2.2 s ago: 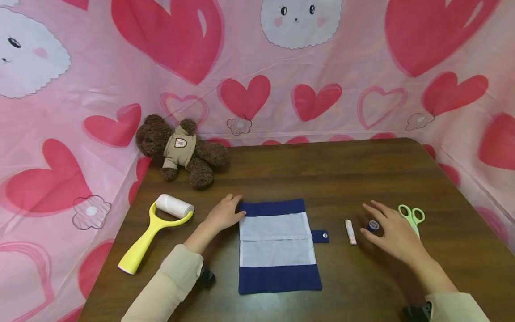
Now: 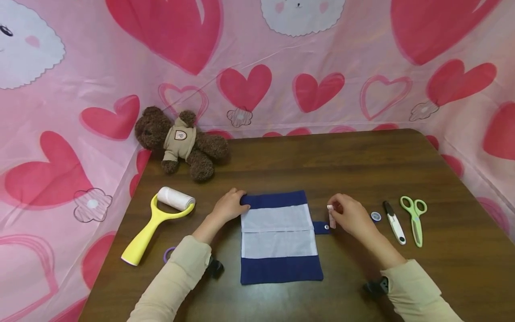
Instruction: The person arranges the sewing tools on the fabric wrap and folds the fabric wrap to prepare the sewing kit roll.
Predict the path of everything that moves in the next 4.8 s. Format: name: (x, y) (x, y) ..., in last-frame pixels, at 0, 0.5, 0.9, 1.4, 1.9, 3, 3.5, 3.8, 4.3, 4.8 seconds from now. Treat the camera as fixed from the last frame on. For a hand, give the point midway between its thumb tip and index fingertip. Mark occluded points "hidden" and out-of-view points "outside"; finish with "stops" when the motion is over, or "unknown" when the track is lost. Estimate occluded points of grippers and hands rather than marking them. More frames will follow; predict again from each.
small folded pink-white measuring tape: (332, 216) (296, 214) (291, 216) (290, 218) (290, 226) (290, 230) stops
right hand: (331, 209) (299, 208) (293, 210) (291, 210) (290, 217) (300, 213) (390, 205) (404, 212) (414, 203) (418, 207)

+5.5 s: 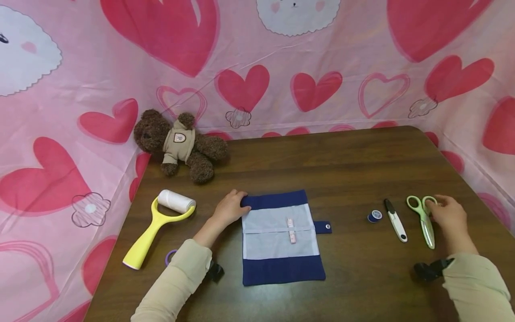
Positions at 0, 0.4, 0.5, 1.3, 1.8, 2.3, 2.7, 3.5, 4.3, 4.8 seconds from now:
light green scissors: (425, 217) (428, 213) (427, 211) (357, 190) (302, 193) (281, 198) (282, 201) (280, 219) (280, 227) (280, 227)
right hand: (435, 201) (441, 198) (441, 194) (370, 169) (316, 175) (292, 181) (290, 184) (288, 201) (287, 209) (285, 208)

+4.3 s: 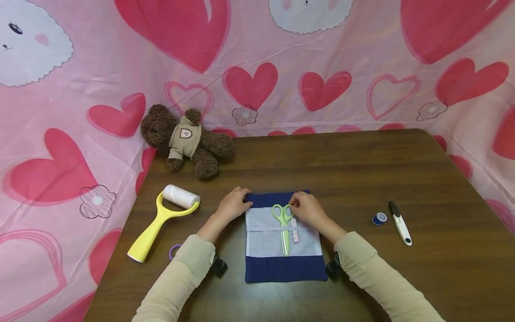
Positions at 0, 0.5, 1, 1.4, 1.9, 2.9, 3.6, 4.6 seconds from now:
white thread snips with black cap: (401, 224) (401, 224) (401, 224) (401, 224) (401, 223) (395, 199) (329, 196) (310, 205)
right hand: (291, 209) (289, 207) (338, 194) (401, 209) (405, 234) (406, 205) (336, 185) (310, 189)

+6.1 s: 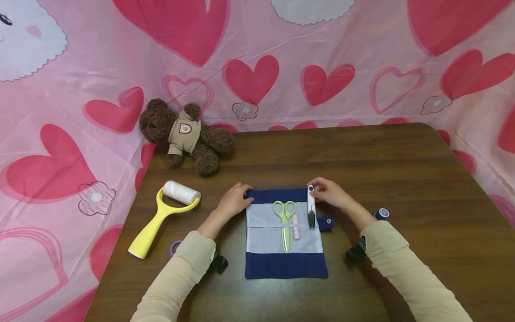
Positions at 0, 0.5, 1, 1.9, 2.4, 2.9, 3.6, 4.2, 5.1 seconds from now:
white thread snips with black cap: (311, 207) (312, 216) (311, 223) (312, 229) stops
blue thread spool: (382, 215) (382, 215) (382, 215) (382, 215) (382, 215) (381, 216) (383, 212) (318, 199) (273, 217)
right hand: (310, 191) (310, 199) (309, 205) (309, 212) (334, 195) (387, 211) (387, 213) (320, 202) (271, 222)

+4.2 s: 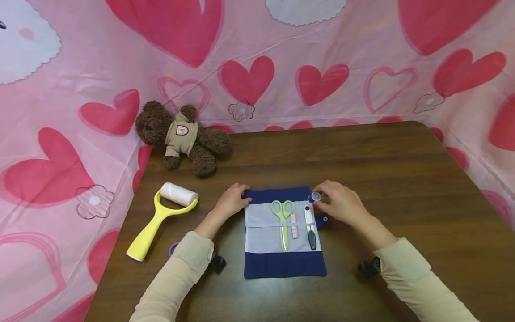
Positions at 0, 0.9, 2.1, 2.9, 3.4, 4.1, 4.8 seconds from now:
blue thread spool: (315, 198) (271, 217) (270, 218) (267, 220) (266, 219) (270, 227) (272, 225)
right hand: (316, 200) (269, 221) (268, 223) (267, 222) (266, 222) (268, 228) (307, 213)

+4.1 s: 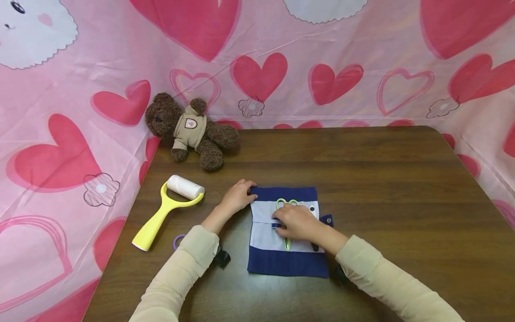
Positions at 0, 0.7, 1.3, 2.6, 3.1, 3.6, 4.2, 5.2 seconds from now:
white thread snips with black cap: (314, 226) (314, 226) (315, 229) (318, 198) (311, 191) (281, 195) (267, 200) (264, 224)
right hand: (274, 226) (314, 213) (314, 215) (318, 183) (311, 174) (286, 177) (270, 182) (261, 205)

